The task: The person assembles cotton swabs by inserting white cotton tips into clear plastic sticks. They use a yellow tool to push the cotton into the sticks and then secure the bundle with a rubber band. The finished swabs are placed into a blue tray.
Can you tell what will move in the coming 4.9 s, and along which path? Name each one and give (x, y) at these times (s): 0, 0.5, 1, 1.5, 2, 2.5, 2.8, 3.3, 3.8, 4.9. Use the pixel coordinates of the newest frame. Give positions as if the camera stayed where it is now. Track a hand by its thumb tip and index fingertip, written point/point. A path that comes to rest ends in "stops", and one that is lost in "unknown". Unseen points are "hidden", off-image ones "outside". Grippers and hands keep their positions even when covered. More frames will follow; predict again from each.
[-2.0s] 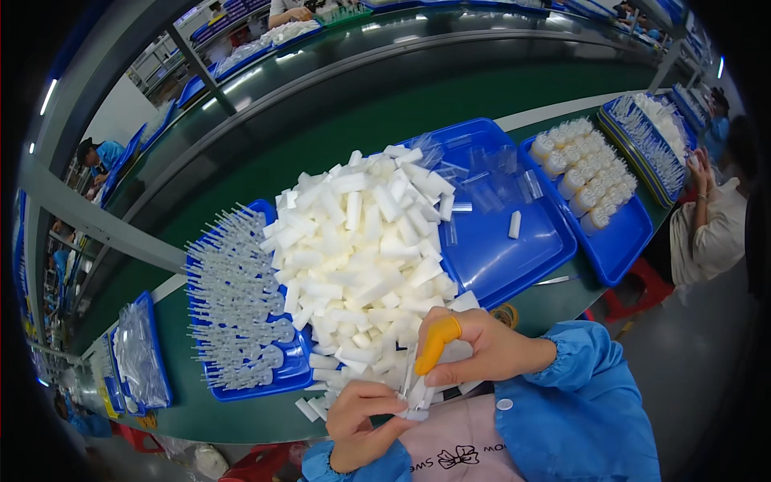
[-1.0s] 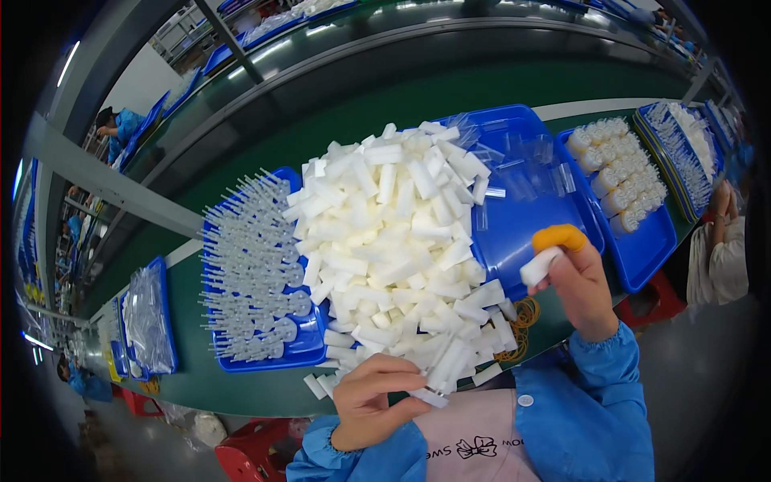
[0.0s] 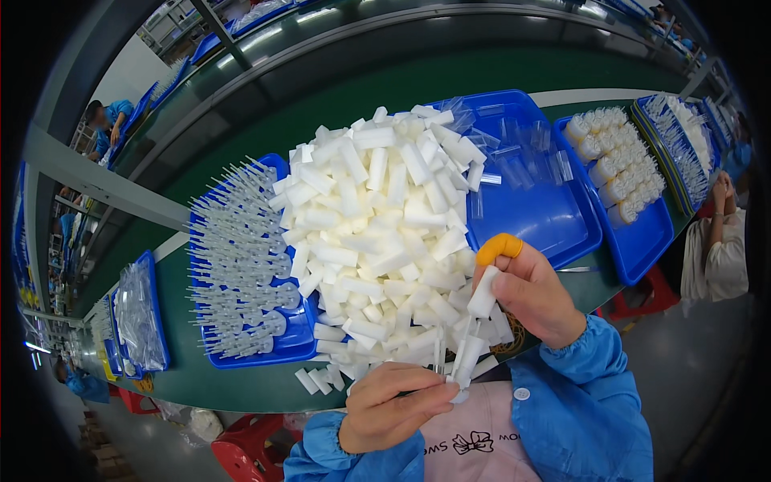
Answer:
white plastic pronged holder: (455, 368) (455, 373) (451, 376) (427, 368) (399, 352) (399, 354) (401, 356) (379, 375) (370, 361) (473, 413)
white foam cylinder: (484, 293) (475, 326) (457, 370) (438, 365) hidden hidden hidden hidden hidden hidden
white foam cylinder: (484, 366) (484, 366) (484, 366) (484, 366) (484, 366) (484, 366) (484, 366) (484, 366) hidden (511, 374)
left hand: (450, 405)/(451, 388) (456, 412)/(459, 394) (449, 404)/(430, 382) (418, 398)/(397, 375) (397, 378)/(372, 363) (396, 381)/(371, 364) (397, 382)/(372, 368) (376, 390)/(344, 382) (366, 366)/(337, 367) (446, 438)/(459, 436)
right hand: (494, 284)/(480, 259) (484, 311)/(470, 293) (466, 363)/(454, 340) (466, 352)/(455, 324) (508, 188)/(504, 170) (512, 208)/(510, 190) (485, 218)/(488, 203) (521, 290)/(514, 280) (489, 399)/(465, 386) (524, 365)/(512, 343)

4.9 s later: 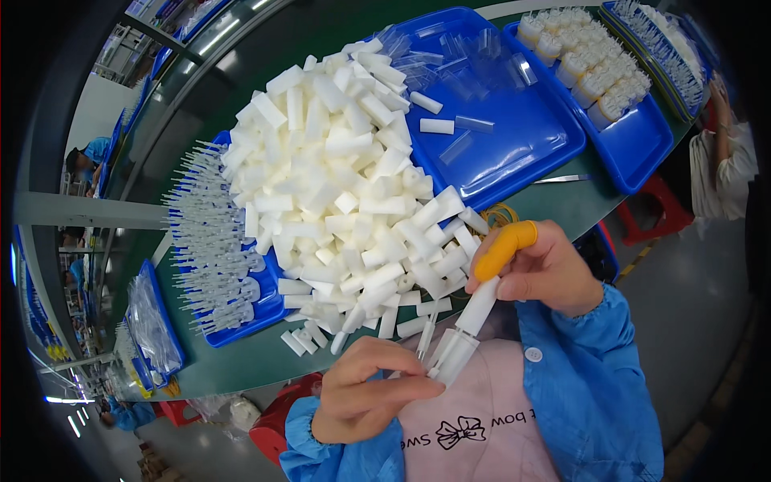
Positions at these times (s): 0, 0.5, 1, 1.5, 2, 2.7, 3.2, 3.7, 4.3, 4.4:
white plastic pronged holder: (446, 358) (436, 360) (437, 364) (412, 378) (318, 344) (308, 336) (321, 339) (409, 353) (396, 351) (360, 345)
white foam cylinder: (478, 306) (462, 328) (451, 355) (400, 395) hidden hidden hidden hidden hidden hidden
white foam cylinder: (413, 327) (413, 327) (413, 327) (413, 327) (413, 327) (411, 333) (427, 319) (430, 290) (398, 345) hidden
left hand: (417, 390)/(429, 387) (407, 401)/(433, 393) (418, 403)/(440, 395) (402, 395)/(385, 378) (313, 369)/(293, 357) (295, 366)/(283, 346) (314, 369)/(303, 356) (383, 391)/(403, 381) (378, 374)/(368, 363) (351, 371)/(335, 360)
right hand: (496, 293)/(477, 267) (480, 302)/(469, 282) (478, 336)/(467, 315) (440, 378)/(428, 366) (420, 362)/(405, 339) (436, 330)/(426, 324) (444, 315)/(418, 301) (440, 270)/(426, 261) (413, 339)/(405, 312) (433, 335)/(423, 315)

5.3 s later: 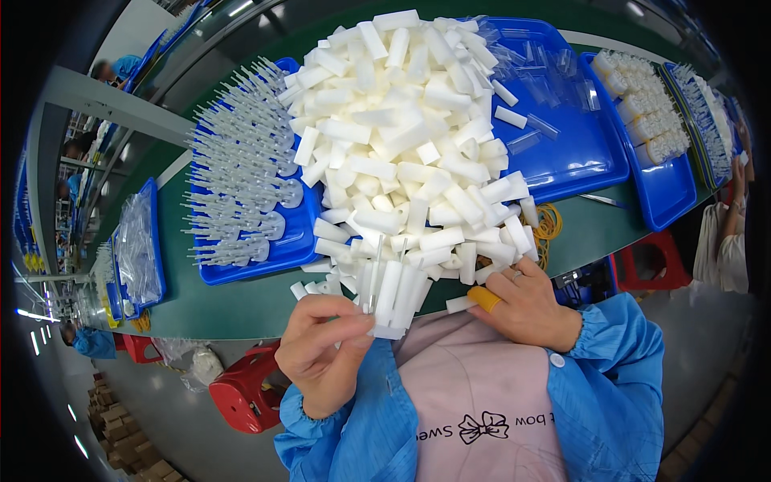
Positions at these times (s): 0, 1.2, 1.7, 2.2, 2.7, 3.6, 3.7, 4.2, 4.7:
white plastic pronged holder: (390, 301) (464, 333) (461, 341) (465, 319) (377, 290) (390, 277) (406, 275) (465, 276) (465, 275)
white foam cylinder: (461, 304) (498, 288) (477, 347) hidden hidden hidden hidden hidden hidden
clear plastic tube: (524, 142) (524, 142) (524, 142) (524, 142) (524, 142) (530, 168) (530, 173) (536, 205) (506, 235)
left hand: (372, 331)/(364, 318) (442, 371)/(471, 365) (437, 382)/(465, 371) (450, 356)/(435, 304) (352, 311)/(341, 245) (361, 300)/(360, 245) (382, 301)/(371, 250) (458, 319)/(432, 256) (458, 316)/(450, 268)
right hand: (479, 310)/(480, 297) (509, 265)/(495, 254) (487, 339)/(482, 320) (498, 335)/(492, 305) (537, 121)/(536, 111) (534, 154)/(533, 124) (552, 165)/(549, 122) (525, 224)/(534, 151) (505, 261)/(521, 204)

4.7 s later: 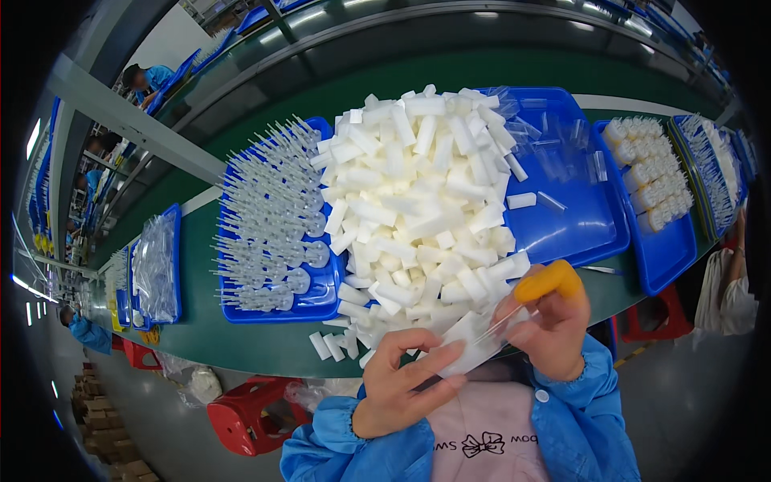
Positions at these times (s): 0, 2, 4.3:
white plastic pronged holder: (467, 346) (435, 324) (482, 358)
clear plastic tube: (552, 201) (552, 201) (526, 343)
left hand: (458, 378)/(455, 342) (425, 360)/(402, 316) (460, 396)/(469, 338)
right hand: (499, 341)/(519, 294) (563, 209)/(566, 185) (542, 351)/(551, 328)

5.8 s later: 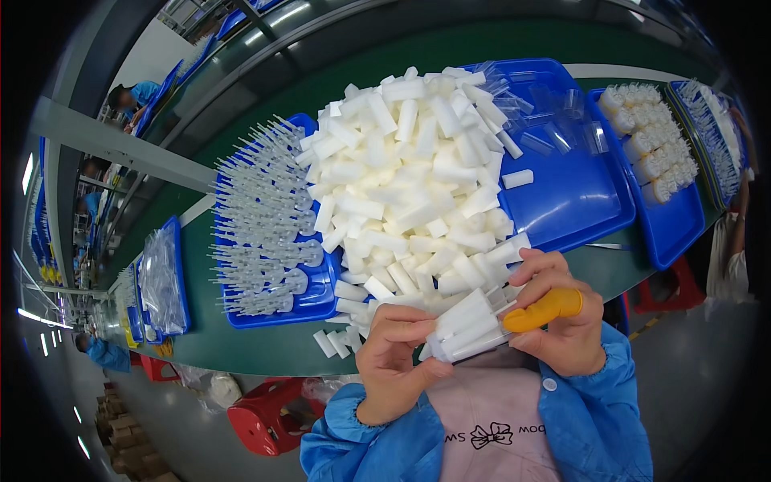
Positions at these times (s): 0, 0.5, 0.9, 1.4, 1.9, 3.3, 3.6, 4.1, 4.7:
white plastic pronged holder: (465, 329) (450, 318) (440, 313) (471, 315) (478, 315) (481, 336) (474, 327) (452, 314) (464, 316)
clear plastic tube: (537, 143) (537, 143) (544, 146) (555, 265) (524, 288) (488, 334) hidden hidden hidden
clear plastic tube: (558, 137) (558, 137) (558, 137) (558, 137) (558, 137) (558, 137) (558, 137) (570, 133) (564, 266)
left hand: (453, 367)/(429, 326) (438, 352)/(413, 312) (426, 348)/(399, 309) (457, 358)/(428, 319) (470, 353)/(454, 313) (467, 377)/(444, 330) (463, 370)/(437, 325) (433, 350)/(408, 307) (452, 357)/(422, 314)
right hand: (504, 344)/(511, 321) (552, 246)/(547, 215) (550, 153)/(554, 142) (564, 269)/(568, 220) (533, 298)/(546, 240) (513, 339)/(523, 317) (501, 335)/(510, 313) (559, 135)/(567, 126) (575, 263)/(567, 235)

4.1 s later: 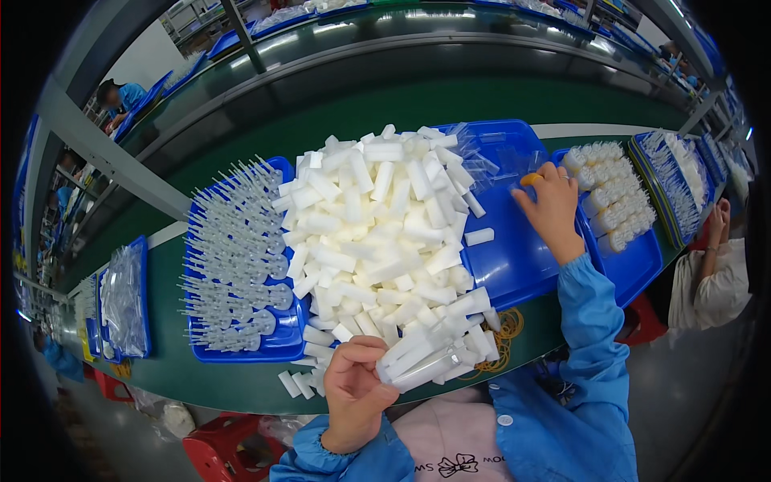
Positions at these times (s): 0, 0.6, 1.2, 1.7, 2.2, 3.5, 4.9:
white plastic pronged holder: (416, 360) (427, 362) (446, 370) (452, 370) (437, 355) (425, 353) (453, 373)
clear plastic tube: (530, 193) (518, 317) (494, 337) (473, 355) (468, 337) hidden hidden
clear plastic tube: hidden hidden hidden hidden (534, 167) (541, 167) (488, 331)
left hand: (398, 392)/(375, 354) (417, 398)/(388, 360) (442, 408)/(415, 369) (443, 410)/(438, 371) (422, 391)/(405, 351) (408, 390)/(383, 351) (437, 408)/(432, 371)
right hand: (520, 195)/(527, 187) (527, 315)/(520, 291) (492, 342)/(492, 317) (487, 353)/(480, 324) (494, 337)/(498, 304) (535, 197)/(536, 179) (509, 355)/(506, 315)

